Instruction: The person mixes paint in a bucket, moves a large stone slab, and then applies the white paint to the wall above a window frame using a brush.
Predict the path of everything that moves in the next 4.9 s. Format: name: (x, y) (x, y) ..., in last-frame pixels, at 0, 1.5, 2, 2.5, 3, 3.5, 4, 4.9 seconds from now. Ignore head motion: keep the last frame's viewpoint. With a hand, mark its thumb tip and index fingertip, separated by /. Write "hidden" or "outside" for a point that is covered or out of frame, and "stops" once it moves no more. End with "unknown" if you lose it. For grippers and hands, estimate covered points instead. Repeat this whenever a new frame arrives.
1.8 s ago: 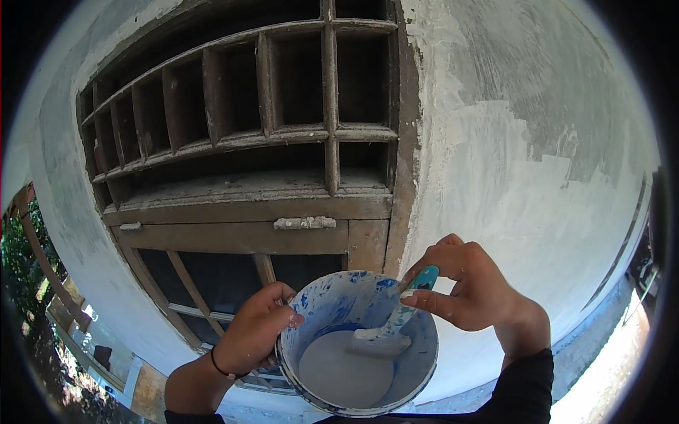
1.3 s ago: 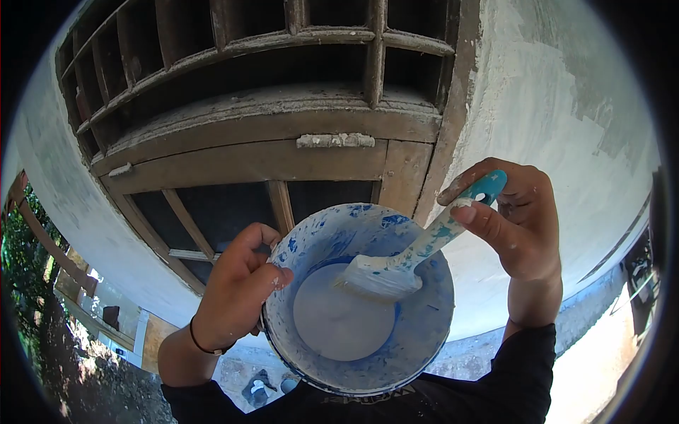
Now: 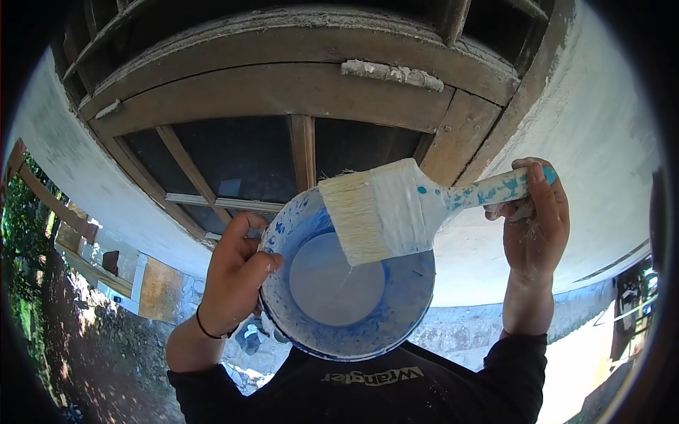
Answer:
paint bucket with blue stains: (346, 273) (360, 296) (355, 288) (348, 285) (342, 293) (308, 271) (224, 254) (190, 247)
wide paintbrush with teal handle: (433, 204) (387, 273) (380, 265) (366, 282) (358, 286) (416, 175) hidden hidden
left hand: (273, 256)/(270, 229) (296, 277)/(289, 251) (295, 270)/(288, 249) (288, 268)/(281, 247) (286, 274)/(281, 253) (225, 237)/(229, 224) (112, 191)/(131, 189) (113, 230)/(118, 225)
right hand: (540, 168)/(517, 162) (404, 273)/(414, 253) (410, 242)/(416, 235) (385, 273)/(394, 255) (379, 280)/(389, 261) (515, 148)/(501, 153) unknown

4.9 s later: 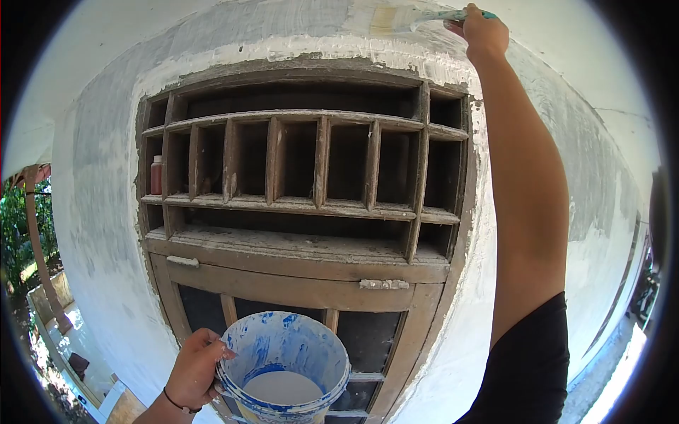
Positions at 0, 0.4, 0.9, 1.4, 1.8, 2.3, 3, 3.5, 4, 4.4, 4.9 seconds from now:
paint bucket with blue stains: (283, 368) (274, 376) (289, 377) (308, 377) (310, 383) (290, 372) (274, 361) (280, 357) (263, 354) (249, 351) (269, 349)
wide paintbrush with teal handle: (418, 17) (441, 18) outside (463, 24) outside (461, 5) outside outside outside outside outside
left hand: (225, 347)/(222, 346) (215, 359)/(211, 354) (228, 362)/(223, 355) (248, 360)/(243, 352) (250, 367)/(245, 358) (231, 359)/(225, 348) (216, 349)/(212, 338) (221, 343)/(218, 335) (206, 342)/(204, 333) (197, 345)/(194, 335) (214, 342)/(212, 333)
right hand: (470, 1)/(465, 9) outside outside outside outside outside outside outside outside outside outside

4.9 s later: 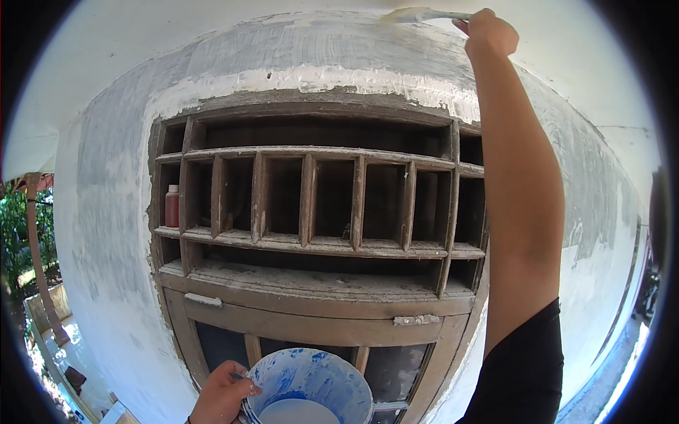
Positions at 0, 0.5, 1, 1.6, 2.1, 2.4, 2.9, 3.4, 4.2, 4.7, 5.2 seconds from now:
paint bucket with blue stains: (307, 391) (341, 392) (344, 402) (372, 409) (406, 409) (417, 410) (422, 412) (429, 413) (456, 411) (444, 418) outside
wide paintbrush with teal handle: (426, 14) (494, 60) (493, 66) (492, 74) (491, 71) (490, 70) (501, 77) (511, 84) (499, 392) outside (464, 397)
left hand: (248, 387)/(245, 378) (283, 388)/(277, 378) (287, 400)/(280, 390) (315, 409)/(309, 397) (356, 408)/(347, 399) (368, 410)/(358, 400) (375, 411)/(366, 400) (384, 410)/(375, 401) (419, 408)/(419, 391) (413, 418)/(412, 401) outside/(391, 413)
right hand: (484, 16)/(477, 24) (533, 49)/(529, 57) (393, 8)/(396, 11) (529, 56)/(524, 64) (480, 28)/(484, 29) (536, 46)/(534, 54) (503, 49)/(505, 50) (549, 71)/(545, 79) (519, 392)/(516, 381) outside/(461, 423) (513, 366)/(503, 366)

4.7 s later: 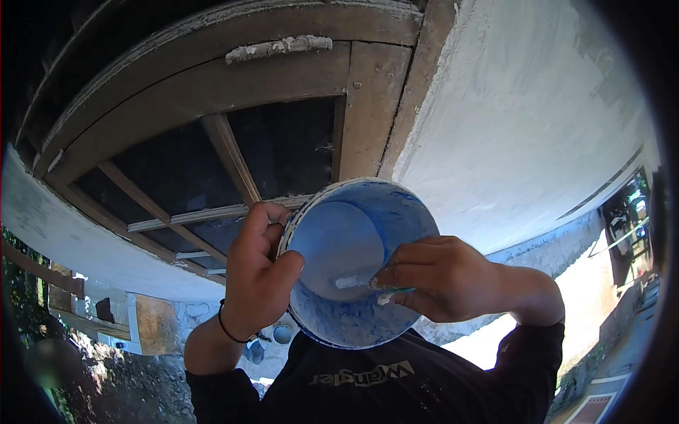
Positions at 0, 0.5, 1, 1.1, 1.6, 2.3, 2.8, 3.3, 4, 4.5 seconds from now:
paint bucket with blue stains: (355, 263) (340, 273) (346, 273) (347, 274) (349, 269) (347, 268) (350, 269) (369, 261) (404, 224) (292, 219)
wide paintbrush with teal handle: (366, 282) (401, 220) (450, 195) (448, 208) (353, 271) (349, 256) (358, 268) (409, 229) (519, 99) hidden
left hand: (294, 255)/(293, 219) (281, 261)/(278, 232) (288, 262)/(284, 237) (288, 262)/(285, 238) (303, 265)/(296, 244) (302, 266)/(294, 251) (304, 264)/(296, 247) (306, 251)/(301, 231) (280, 169)/(285, 135) (93, 207)/(116, 165)
right hand: (393, 304)/(384, 283) (500, 192)/(481, 182) (553, 198)/(537, 179) (554, 209)/(537, 190) (372, 279)/(372, 264) (364, 276)/(362, 261) (374, 274)/(376, 257) (470, 195)/(460, 195) (595, 93)/(581, 84) unknown

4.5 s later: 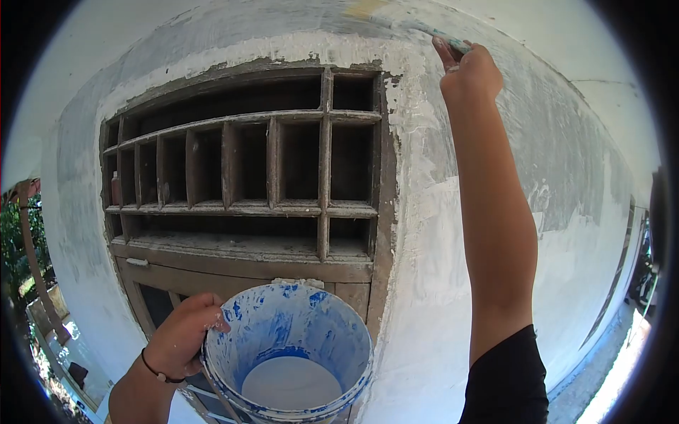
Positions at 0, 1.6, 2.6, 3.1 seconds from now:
paint bucket with blue stains: (289, 355) (255, 343) (241, 351) (273, 345)
wide paintbrush with teal handle: (401, 21) outside outside (434, 9)
left hand: (221, 323)/(228, 315) (201, 323)/(204, 315) (197, 334)/(198, 327) (222, 321)/(227, 313)
right hand: (473, 43)/(462, 46) outside outside outside

